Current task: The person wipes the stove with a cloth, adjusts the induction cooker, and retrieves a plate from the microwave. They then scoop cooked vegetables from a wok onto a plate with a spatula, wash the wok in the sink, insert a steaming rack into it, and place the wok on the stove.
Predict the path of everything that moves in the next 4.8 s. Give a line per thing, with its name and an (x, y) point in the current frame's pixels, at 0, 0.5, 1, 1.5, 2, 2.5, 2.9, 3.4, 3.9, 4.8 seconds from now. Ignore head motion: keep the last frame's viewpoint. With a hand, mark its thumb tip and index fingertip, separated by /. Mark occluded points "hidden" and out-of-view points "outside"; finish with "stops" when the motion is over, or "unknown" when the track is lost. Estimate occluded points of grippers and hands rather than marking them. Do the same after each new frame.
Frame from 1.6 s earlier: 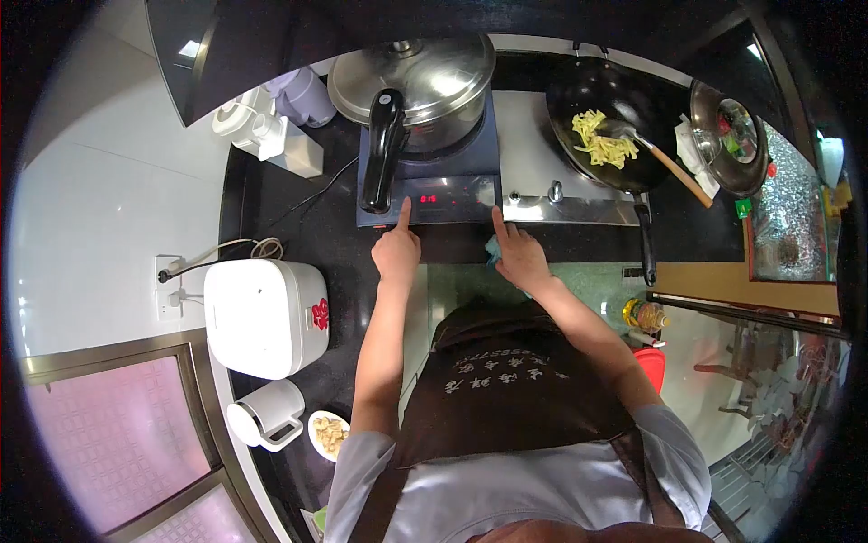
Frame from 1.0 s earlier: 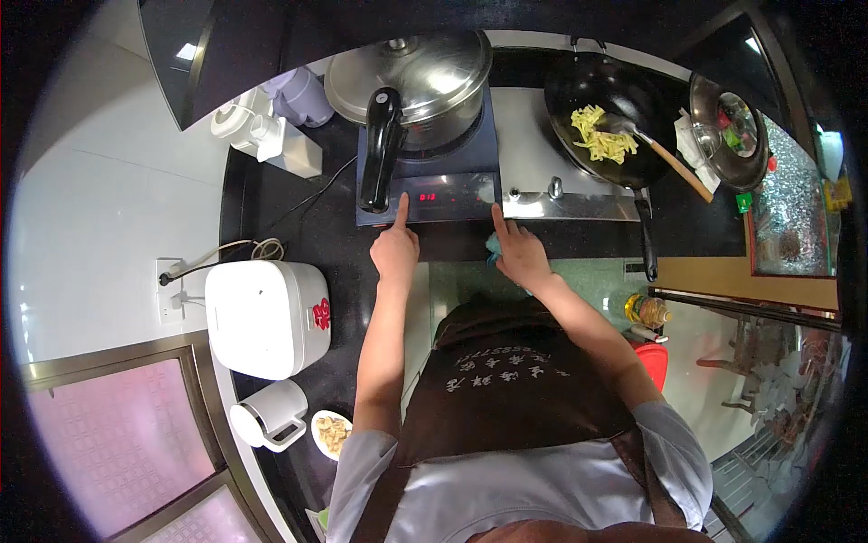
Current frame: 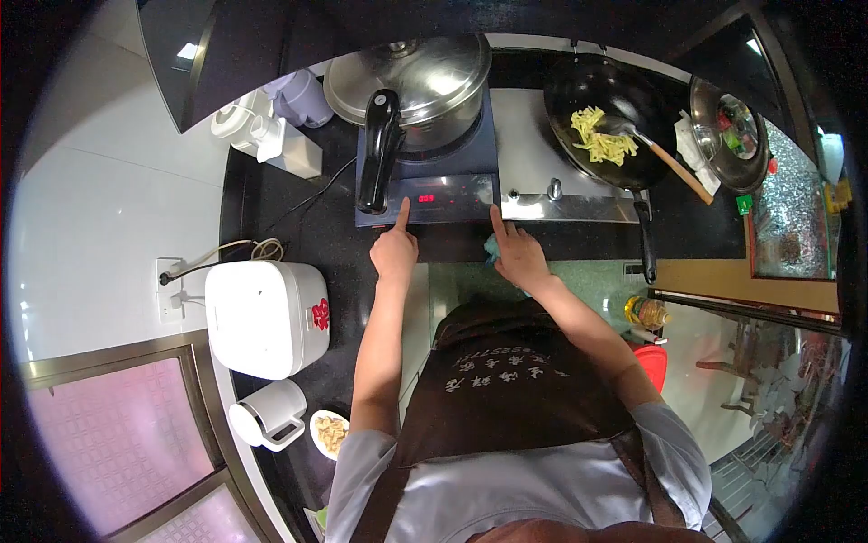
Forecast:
left hand: (405, 235)/(402, 197) (405, 234)/(401, 195) (406, 235)/(402, 196) (398, 233)/(394, 195) (403, 233)/(402, 195) (403, 232)/(399, 193) (400, 231)/(398, 193) (399, 232)/(400, 195) (411, 245)/(412, 214) outside/(422, 538)

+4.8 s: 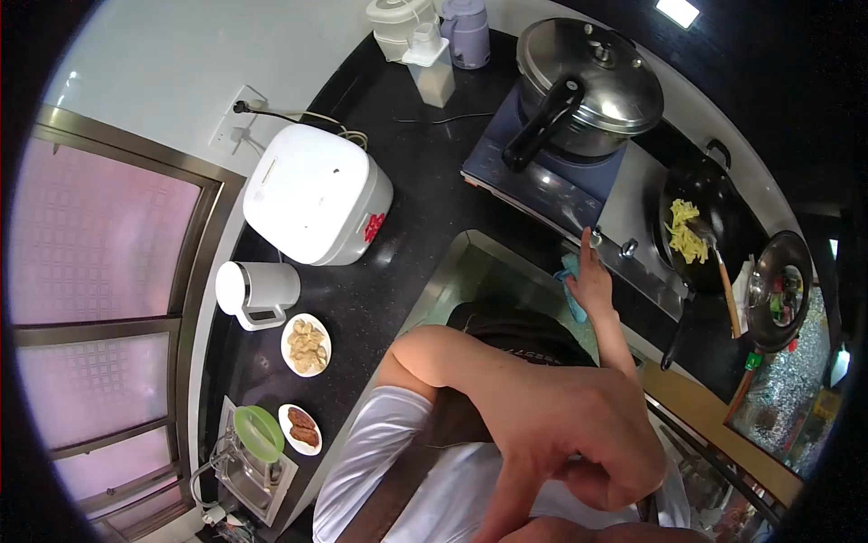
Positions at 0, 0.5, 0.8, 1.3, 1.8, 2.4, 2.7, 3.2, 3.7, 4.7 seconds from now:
turquoise cloth: (570, 276) (574, 269) (576, 271) (579, 274) (475, 351) (365, 530) outside (258, 535) outside outside
left hand: outside/(567, 478) (575, 244)/(572, 240) (544, 226)/(553, 190) (537, 285)/(545, 246) (474, 392)/(467, 374) (370, 530)/(361, 529) outside outside outside outside
right hand: (572, 279)/(592, 228) (576, 282)/(592, 230) (577, 282)/(592, 230) (582, 281)/(592, 232) (494, 355)/(471, 337) (361, 534)/(344, 531) outside (243, 537)/(238, 532) outside outside

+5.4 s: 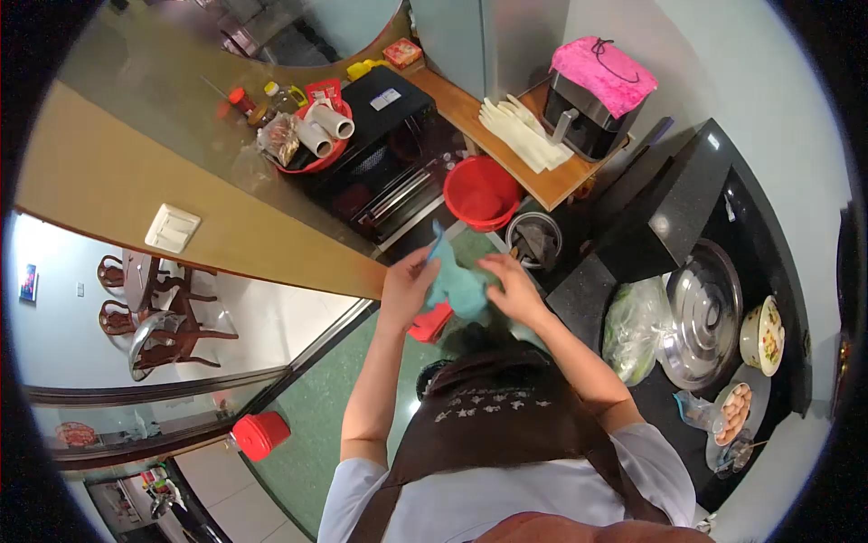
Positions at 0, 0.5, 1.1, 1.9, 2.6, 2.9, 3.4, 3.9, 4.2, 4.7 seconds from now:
turquoise cloth: (460, 282) (452, 227) (475, 200) (465, 210) (468, 210) (470, 211) (470, 213) stops
left hand: (438, 263)/(441, 255) (493, 260)/(498, 236) (488, 234)/(493, 215) (457, 232)/(460, 219) (461, 237)/(464, 224) (461, 238)/(464, 225) stops
right hand: (490, 288)/(478, 266) (465, 223)/(445, 227) (471, 189)/(456, 196) (448, 239)/(438, 212) (449, 238)/(432, 222) (459, 218)/(436, 218) (459, 208)/(437, 213) (467, 195)/(440, 206) (462, 196)/(435, 205) (467, 196)/(440, 210)

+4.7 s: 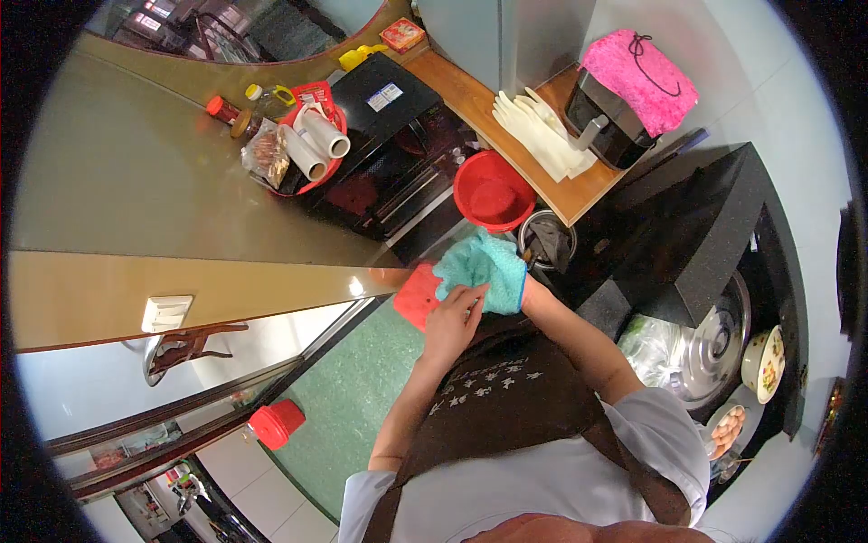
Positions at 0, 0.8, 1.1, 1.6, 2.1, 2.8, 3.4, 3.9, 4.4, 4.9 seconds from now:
turquoise cloth: (484, 270) (483, 272) (482, 272) (482, 272) (479, 270) (475, 261) (455, 211) (437, 176) (427, 166) (431, 171)
left hand: (480, 301)/(484, 287) (482, 302)/(486, 289) (482, 302)/(486, 289) (482, 304)/(486, 290) (482, 301)/(486, 288) (479, 294)/(483, 281) (397, 193)/(396, 171) (370, 159)/(364, 136) (367, 155)/(365, 138) (362, 155)/(361, 141)
right hand: (483, 240)/(453, 255) (479, 243)/(451, 258) (478, 243)/(449, 256) (479, 247)/(449, 257) (478, 252)/(448, 258) (473, 233)/(448, 246) (450, 182)/(446, 199) (432, 148)/(432, 159) (426, 138)/(421, 148) (424, 142)/(421, 155)

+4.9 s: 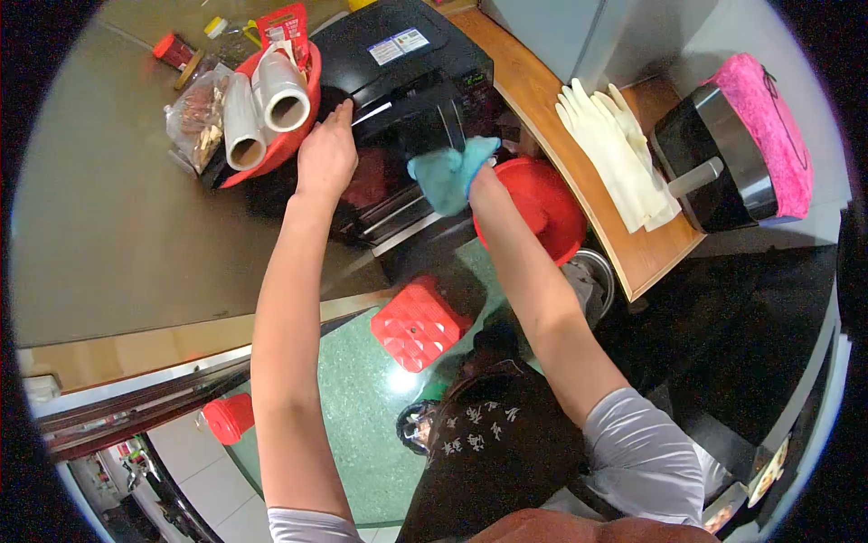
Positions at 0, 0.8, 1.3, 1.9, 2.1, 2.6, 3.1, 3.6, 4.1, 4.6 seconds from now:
turquoise cloth: (450, 175) (460, 219) (398, 154) (400, 158) (403, 159) (400, 159) (404, 160) (426, 177) (516, 313) (476, 536)
black microwave door: (387, 149) (349, 291) (349, 291) (349, 291) (349, 291) (349, 291) (349, 291) (349, 291) (349, 291) hidden
round white plate: hidden (361, 141) (362, 152) (365, 152) (363, 154) (363, 158) (366, 158) (371, 174) (413, 284) (371, 536)
left hand: (338, 132)/(343, 107) (364, 170)/(347, 177) (325, 164)/(324, 178) (327, 156)/(322, 166) (327, 156)/(321, 165) (327, 171)/(317, 178) (327, 164)/(325, 177) (354, 194)/(338, 215) (368, 328)/(359, 334) outside
right hand: (449, 127)/(440, 146) (444, 200)/(441, 213) (386, 131)/(383, 138) (401, 127)/(408, 130) (406, 127)/(406, 126) (397, 125)/(404, 124) (388, 136)/(391, 129) (418, 163)/(417, 156) (503, 288)/(507, 282) (441, 528)/(432, 519)

